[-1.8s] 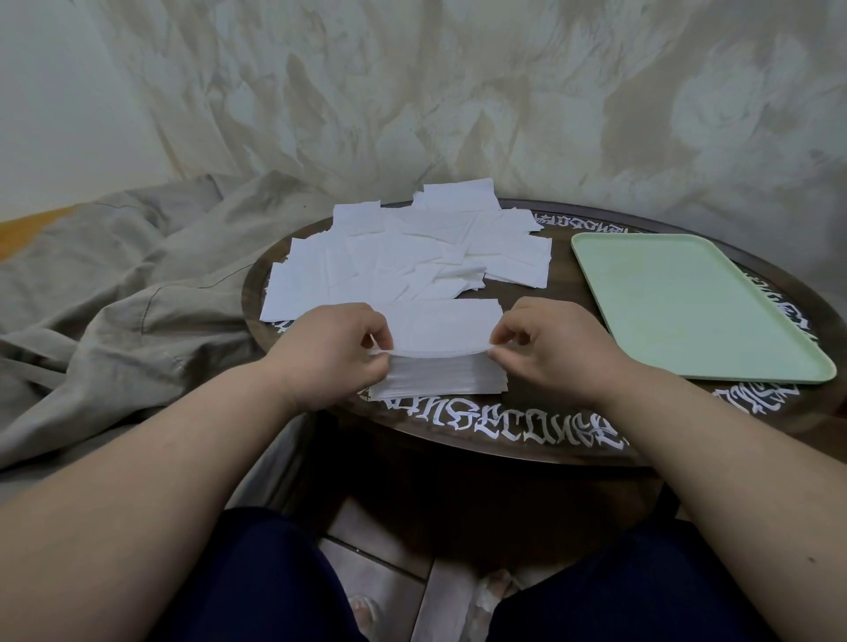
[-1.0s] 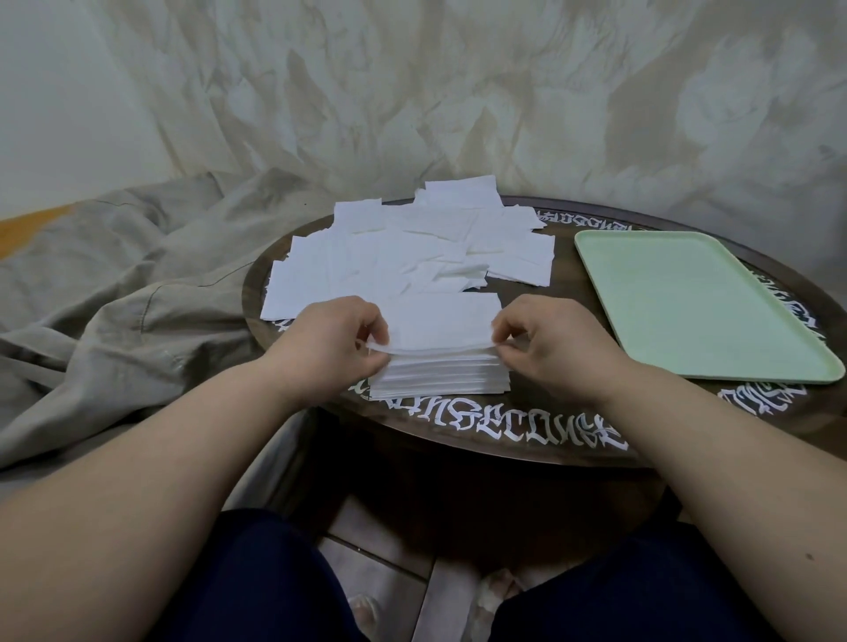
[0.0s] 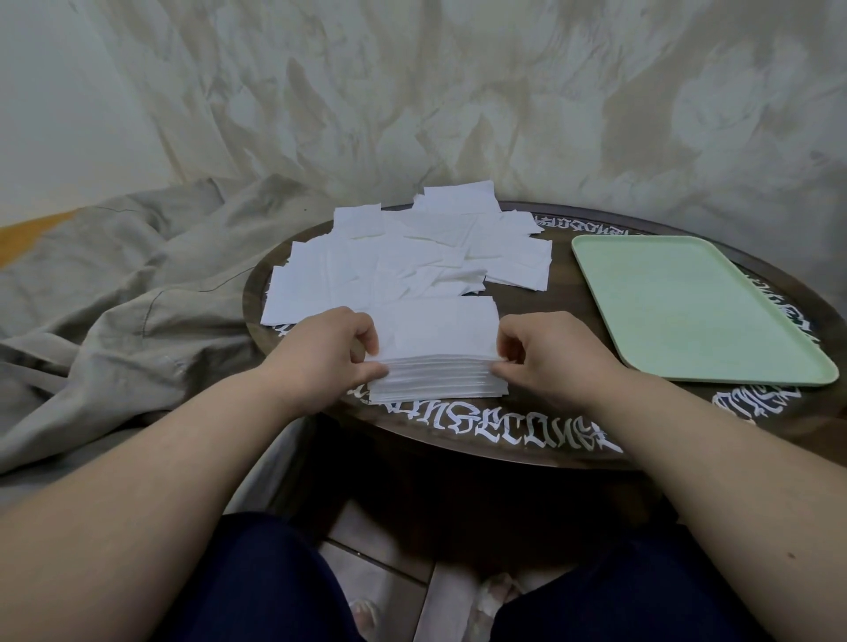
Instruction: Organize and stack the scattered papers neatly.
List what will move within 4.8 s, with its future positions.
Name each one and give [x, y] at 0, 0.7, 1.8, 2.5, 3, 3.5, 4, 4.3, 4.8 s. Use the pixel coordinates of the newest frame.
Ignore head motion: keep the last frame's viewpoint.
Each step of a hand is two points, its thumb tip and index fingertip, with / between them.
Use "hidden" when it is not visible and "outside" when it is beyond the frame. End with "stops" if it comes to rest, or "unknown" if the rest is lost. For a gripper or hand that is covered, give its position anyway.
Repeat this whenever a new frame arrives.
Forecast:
bunch of white papers: hidden hidden [426, 239] [410, 244] [415, 245] [416, 243] [410, 224] [402, 248] [394, 300]
left hand: [388, 369]/[371, 355] [398, 352]/[409, 314] [408, 239]/[405, 213] [359, 234]/[367, 243] [375, 236]/[388, 229] [371, 234]/[375, 241] [390, 224]/[400, 210] [374, 247]/[384, 232] [374, 296]/[387, 275]
right hand: [488, 363]/[506, 358] [474, 346]/[461, 314] [451, 246]/[452, 210] [449, 236]/[443, 234] [462, 290]/[445, 270] [476, 268]/[453, 245] [488, 246]/[447, 220] [483, 229]/[462, 213] [446, 265]/[476, 315]

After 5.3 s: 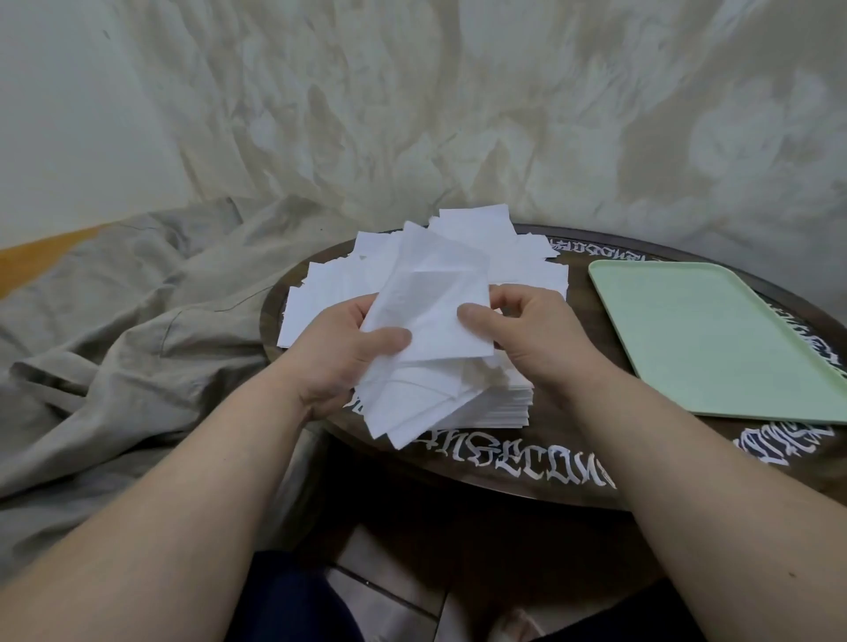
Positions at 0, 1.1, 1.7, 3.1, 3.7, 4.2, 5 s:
bunch of white papers: [426, 331] [423, 315] [317, 264] [458, 300] [463, 345] [460, 349] [468, 347]
white paper sheet: hidden [476, 323] [457, 352] [462, 363] hidden hidden hidden
left hand: [413, 342]/[423, 316] [392, 281]/[400, 311] [257, 257]/[283, 258] [415, 286]/[416, 278] [402, 332]/[394, 309] [389, 353]/[387, 345] [402, 370]/[414, 355]
right hand: [459, 309]/[465, 320] [516, 292]/[511, 282] [509, 333]/[511, 337] [510, 291]/[506, 283] [529, 356]/[532, 336] [523, 373]/[525, 365] [527, 378]/[521, 372]

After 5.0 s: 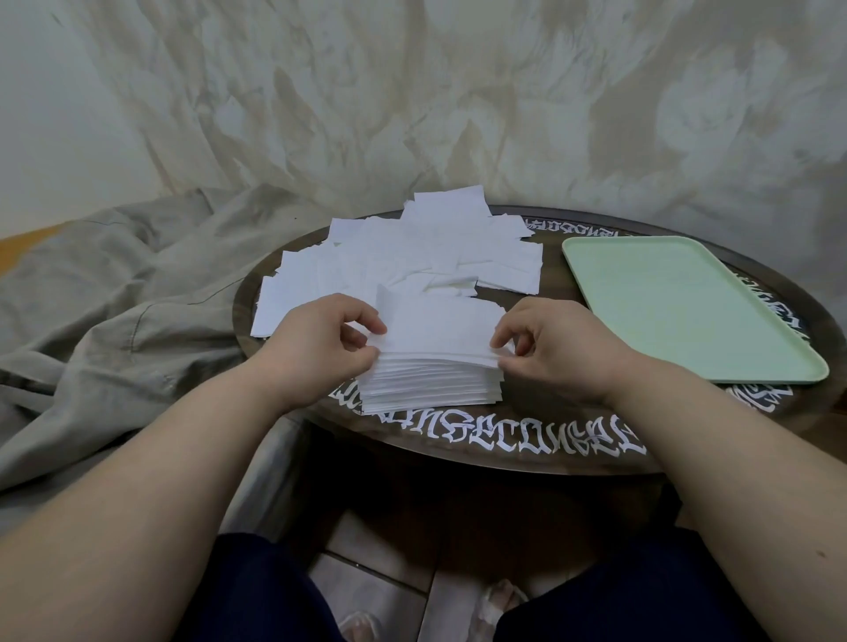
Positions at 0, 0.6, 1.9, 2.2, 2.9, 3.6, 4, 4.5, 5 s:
bunch of white papers: [437, 326] [439, 325] [436, 320] [436, 312] [437, 328] [436, 329] [436, 324] [439, 288] [442, 324]
left hand: [372, 351]/[383, 335] [373, 349]/[379, 350] [380, 336]/[382, 338] [373, 320]/[381, 317] [374, 353]/[377, 354] [378, 359]/[380, 359] [402, 359]/[394, 345] [373, 307]/[381, 300] [377, 342]/[383, 340]
right hand: [496, 353]/[491, 348] [511, 350]/[509, 355] [495, 333]/[491, 325] [496, 319]/[490, 316] [496, 344]/[491, 345] [495, 351]/[489, 350] [498, 329]/[491, 336] [505, 303]/[500, 303] [502, 345]/[500, 349]

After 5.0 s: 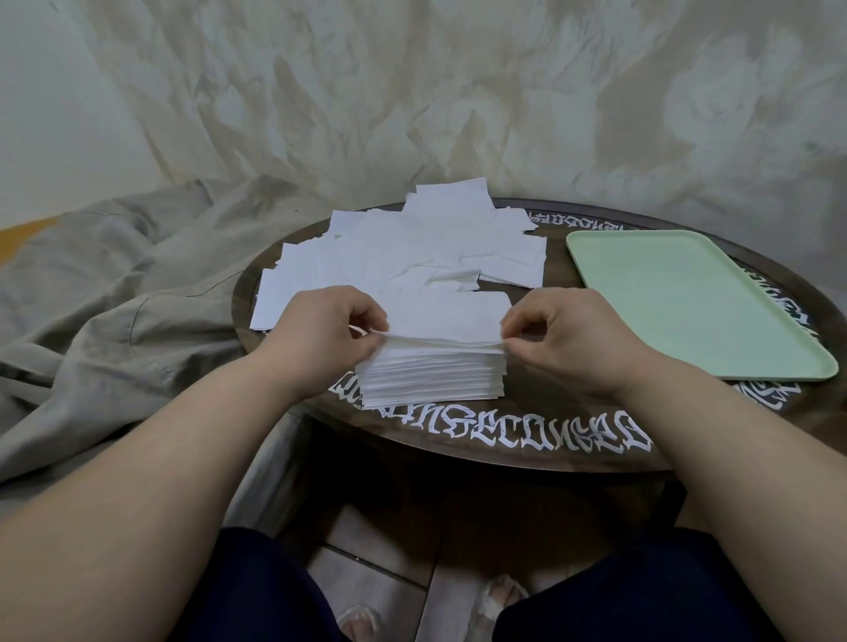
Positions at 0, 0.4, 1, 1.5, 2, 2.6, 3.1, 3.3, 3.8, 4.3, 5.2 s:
bunch of white papers: [443, 318] [443, 321] [445, 319] [440, 310] [444, 321] [437, 314] [431, 316] [430, 314] [434, 322] [429, 315] [426, 322]
left hand: [377, 336]/[384, 334] [378, 345]/[383, 345] [380, 353]/[383, 354] [382, 323]/[390, 323] [385, 341]/[392, 345] [402, 344]/[399, 333] [371, 342]/[379, 337] [374, 347]/[380, 339] [382, 356]/[394, 331] [375, 324]/[381, 325] [380, 365]/[350, 360]
right hand: [505, 340]/[502, 344] [507, 341]/[505, 344] [508, 330]/[503, 333] [506, 316]/[500, 318] [512, 334]/[508, 336] [509, 316]/[505, 321] [496, 332]/[494, 339] [498, 329]/[494, 336] [494, 338]/[490, 345] [491, 334]/[489, 334] [486, 357]/[499, 352]

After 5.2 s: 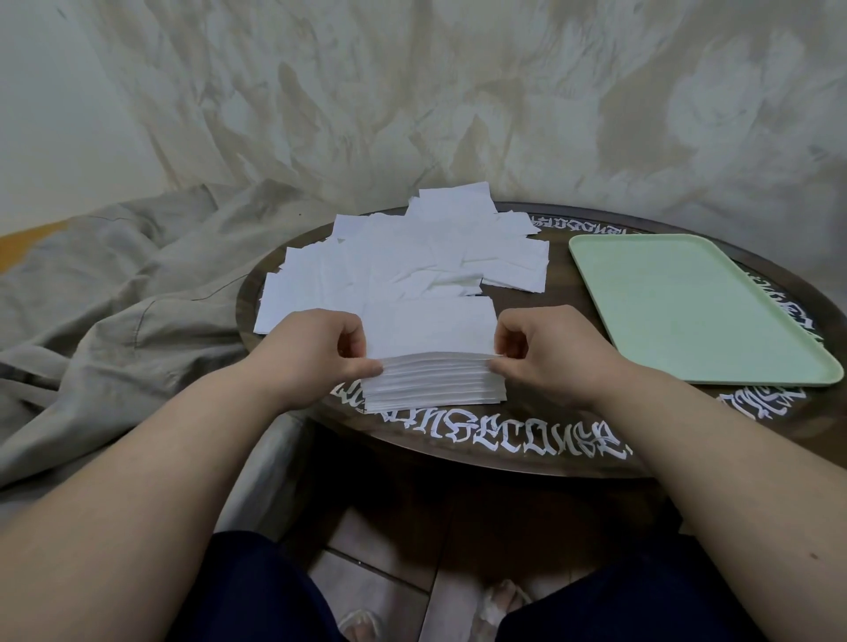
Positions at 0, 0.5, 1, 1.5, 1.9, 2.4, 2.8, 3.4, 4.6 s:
bunch of white papers: hidden hidden hidden [356, 273] [356, 273] [343, 277] [364, 209] [402, 192] [382, 266]
left hand: [382, 369]/[353, 364] [389, 340]/[396, 308] [391, 348]/[398, 302] [377, 275]/[372, 246] [346, 287]/[329, 269] [333, 288]/[335, 281] [316, 232]/[307, 215] [392, 196]/[407, 198] [353, 262]/[378, 251]
right hand: [488, 361]/[501, 356] [468, 335]/[466, 322] [473, 331]/[460, 303] [462, 262]/[456, 239] [376, 265]/[388, 246] [341, 275]/[367, 269] [390, 218]/[385, 220] [435, 219]/[436, 208] [449, 284]/[449, 283]

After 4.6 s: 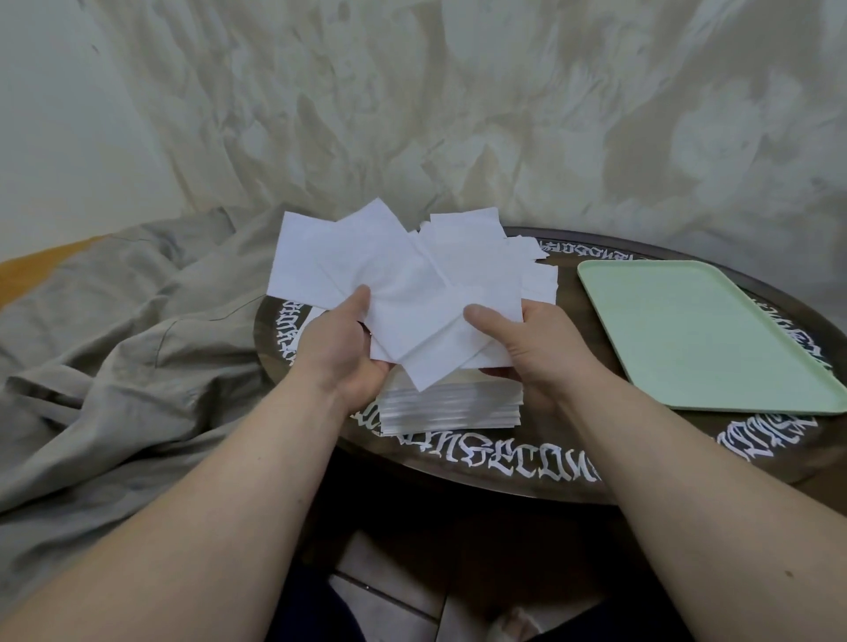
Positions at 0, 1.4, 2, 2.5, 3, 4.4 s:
bunch of white papers: [404, 294] [360, 279] [352, 294] [262, 237] [414, 280] [450, 282]
white paper sheet: hidden [480, 332] [563, 243] [471, 352] [485, 373] hidden
left hand: [374, 289]/[397, 278] [354, 299]/[357, 275] [352, 316]/[350, 292] [287, 254]/[279, 240] [412, 297]/[414, 274] [418, 283]/[423, 272]
right hand: [467, 312]/[467, 310] [522, 291]/[524, 316] [593, 243]/[587, 247] [525, 325]/[520, 330] [515, 253]/[479, 294] [499, 315]/[499, 293]

